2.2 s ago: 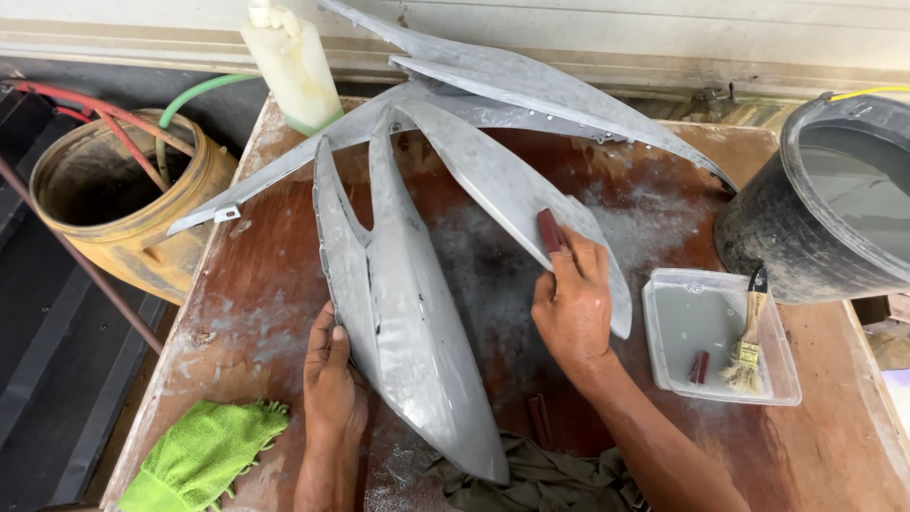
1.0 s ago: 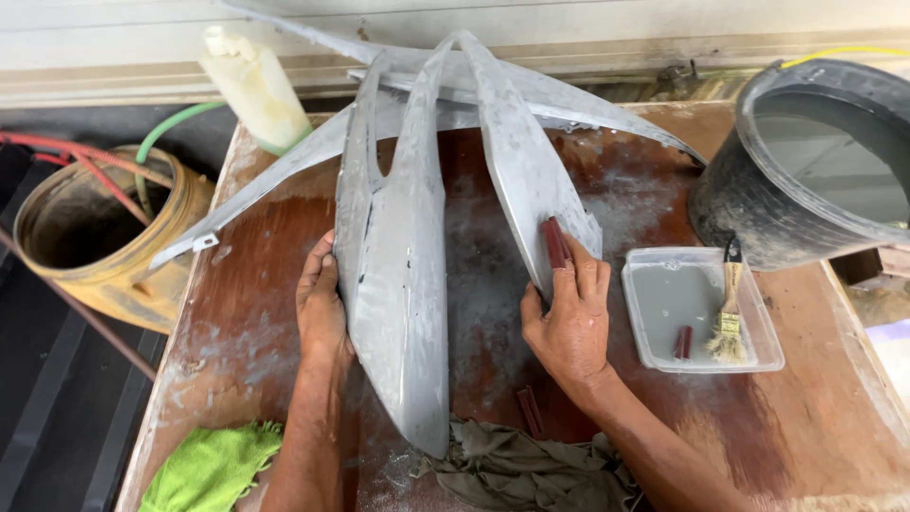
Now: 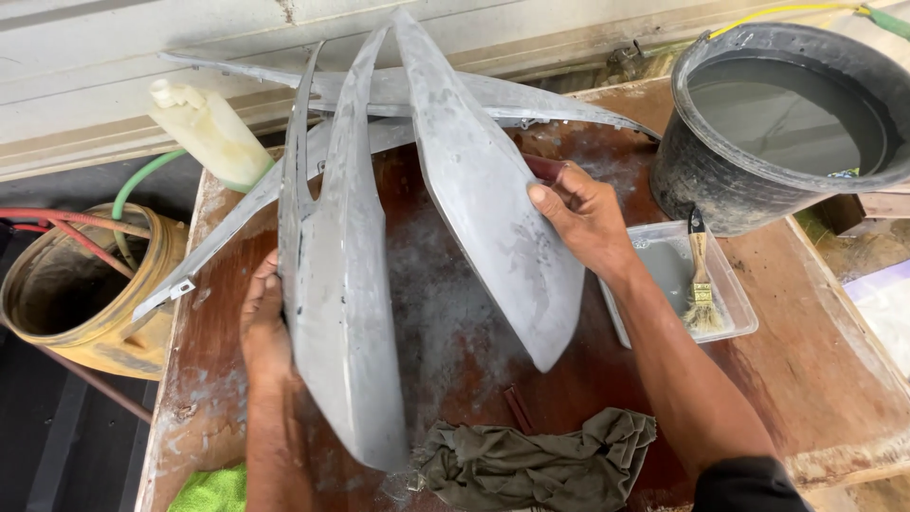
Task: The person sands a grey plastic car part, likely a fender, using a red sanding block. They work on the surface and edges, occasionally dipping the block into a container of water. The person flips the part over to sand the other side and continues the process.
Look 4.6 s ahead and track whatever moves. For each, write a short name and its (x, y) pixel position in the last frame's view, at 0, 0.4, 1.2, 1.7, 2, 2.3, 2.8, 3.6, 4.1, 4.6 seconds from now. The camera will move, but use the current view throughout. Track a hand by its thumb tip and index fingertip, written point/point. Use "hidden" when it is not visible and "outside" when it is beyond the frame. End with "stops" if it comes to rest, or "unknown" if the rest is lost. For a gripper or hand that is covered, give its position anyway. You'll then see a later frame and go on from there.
narrow forked grey plastic panel: (338, 270) (314, 287) (346, 323) (359, 280) (365, 271) (398, 177) stops
wide grey plastic fender panel: (491, 206) (517, 274) (540, 336) (535, 320) (534, 314) (527, 323) (484, 314) (455, 293) (459, 285) (466, 286)
red sanding block: (545, 168) (582, 237) (574, 272) (573, 249) (574, 244) (569, 255) (543, 278) (512, 310) (503, 315) (575, 299)
left hand: (274, 279)/(283, 253) (247, 257)/(262, 241) (301, 307)/(322, 301) (345, 221)/(352, 229) (348, 211)/(354, 228) (340, 238)/(345, 221) (434, 386)/(421, 341) (378, 328)/(386, 288) (384, 297)/(393, 278) (393, 277)/(407, 276)
right hand: (533, 187)/(525, 159) (560, 260)/(556, 240) (556, 302)/(557, 277) (551, 270)/(548, 255) (556, 270)/(552, 253) (556, 279)/(550, 261) (529, 312)/(519, 280) (500, 350)/(492, 316) (501, 337)/(485, 331) (567, 320)/(575, 316)

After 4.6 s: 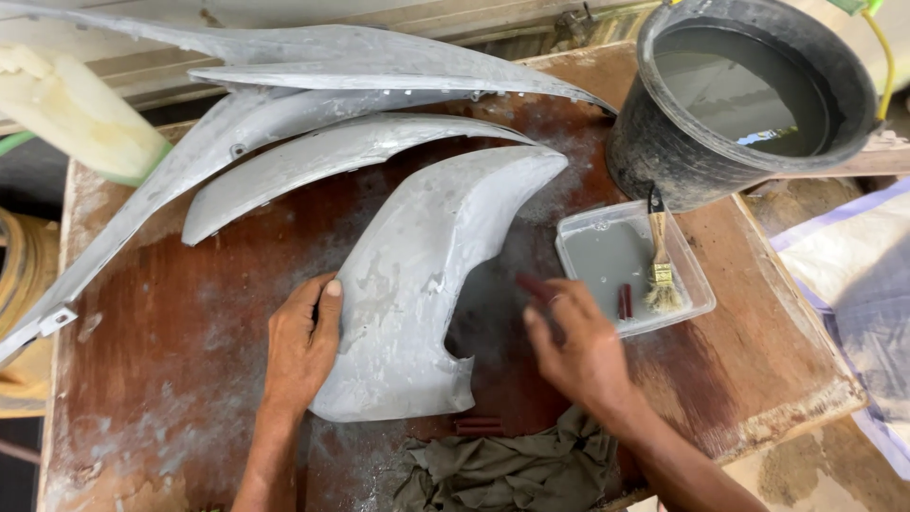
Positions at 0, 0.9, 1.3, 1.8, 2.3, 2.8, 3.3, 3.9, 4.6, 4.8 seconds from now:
wide grey plastic fender panel: (409, 277) (408, 280) (408, 283) (407, 279) (407, 279) (407, 279) (428, 292) stops
red sanding block: (535, 287) (538, 278) (498, 283) (494, 281) (507, 263) (523, 242) (417, 371) (450, 272) (413, 353) (454, 249)
clear plastic water container: (633, 267) (590, 256) (553, 259) (545, 258) (527, 264) (452, 315) stops
left hand: (331, 284)/(347, 279) (345, 265)/(355, 258) (354, 266)/(355, 243) (427, 295)/(432, 252) (552, 318)/(519, 313) (479, 339)/(473, 334) (355, 259)/(355, 285) (355, 262)/(366, 278) stops
right hand: (529, 311)/(536, 305) (530, 303)/(539, 297) (497, 308)/(503, 304) (495, 302)/(512, 304) (526, 284)/(537, 280) (522, 249)/(539, 291) (421, 389)/(399, 367) (445, 292)/(438, 270) (415, 371)/(395, 352) (450, 266)/(442, 247)

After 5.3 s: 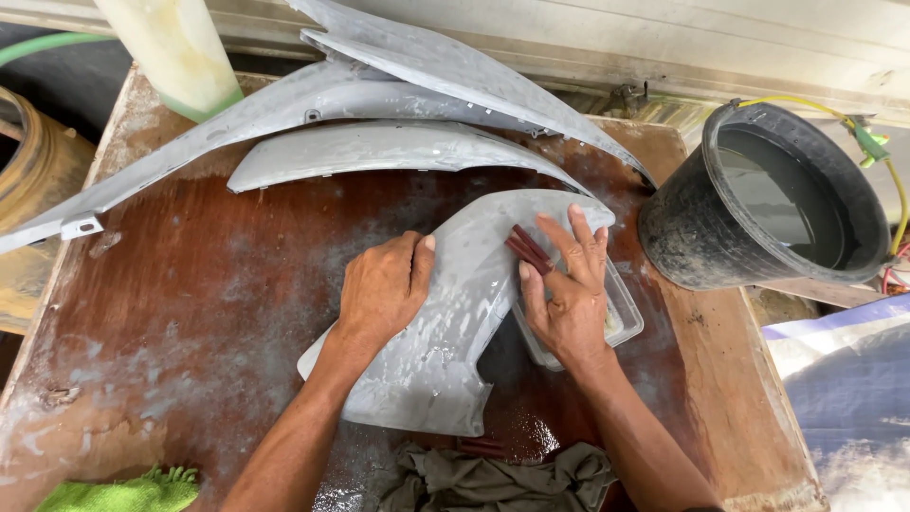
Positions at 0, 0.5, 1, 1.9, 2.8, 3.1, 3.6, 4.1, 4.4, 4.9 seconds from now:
red sanding block: (528, 249) (498, 254) (466, 271) (449, 255) (454, 228) (432, 245) (428, 250) (429, 252) (460, 226) (488, 209)
left hand: (425, 243)/(418, 261) (419, 240)/(415, 265) (394, 227)/(414, 269) (392, 228)/(418, 245) (391, 228)/(420, 244) (393, 227)/(416, 259) (384, 231)/(404, 212) stops
right hand: (523, 265)/(522, 265) (491, 269)/(486, 262) (452, 291)/(471, 299) (444, 272)/(448, 269) (450, 245)/(458, 249) (430, 267)/(439, 267) (423, 275)/(435, 280) (428, 276)/(447, 285) (457, 247)/(465, 258) (484, 224)/(487, 246)

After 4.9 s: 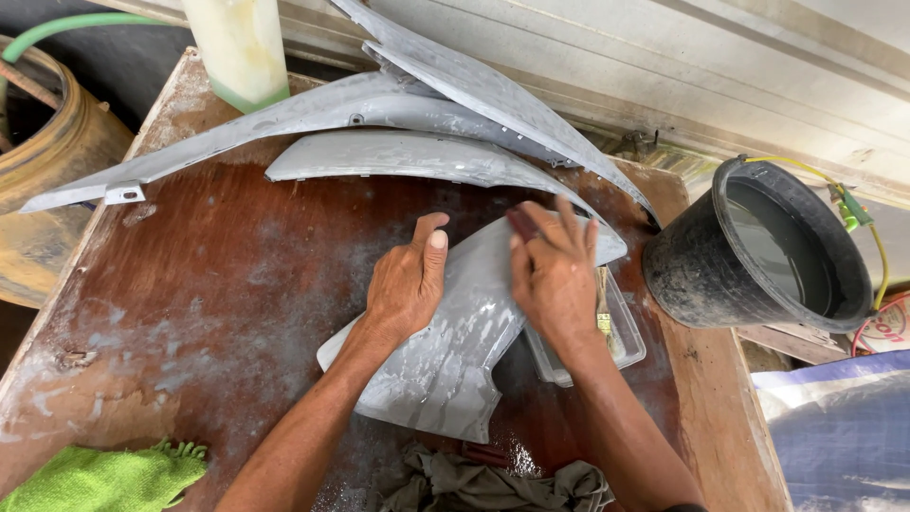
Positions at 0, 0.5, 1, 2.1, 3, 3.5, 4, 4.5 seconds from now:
wide grey plastic fender panel: (462, 313) (466, 312) (466, 311) (475, 306) (472, 306) (470, 306) (475, 306) (486, 309)
red sanding block: (522, 225) (515, 252) (545, 240) (513, 335) (484, 380) (469, 432) (484, 426) hidden
left hand: (432, 235)/(447, 221) (434, 234)/(447, 220) (434, 236)/(447, 221) (440, 239)/(453, 223) (442, 242)/(450, 225) (439, 242)/(449, 226) (444, 244)/(451, 228) (469, 247)/(460, 217)
right hand: (517, 238)/(516, 259) (509, 266)/(513, 289) (539, 256)/(538, 274) (513, 352)/(496, 319) (485, 395)/(464, 373) (475, 447)/(464, 437) (486, 440)/(494, 436) (562, 325)/(572, 334)

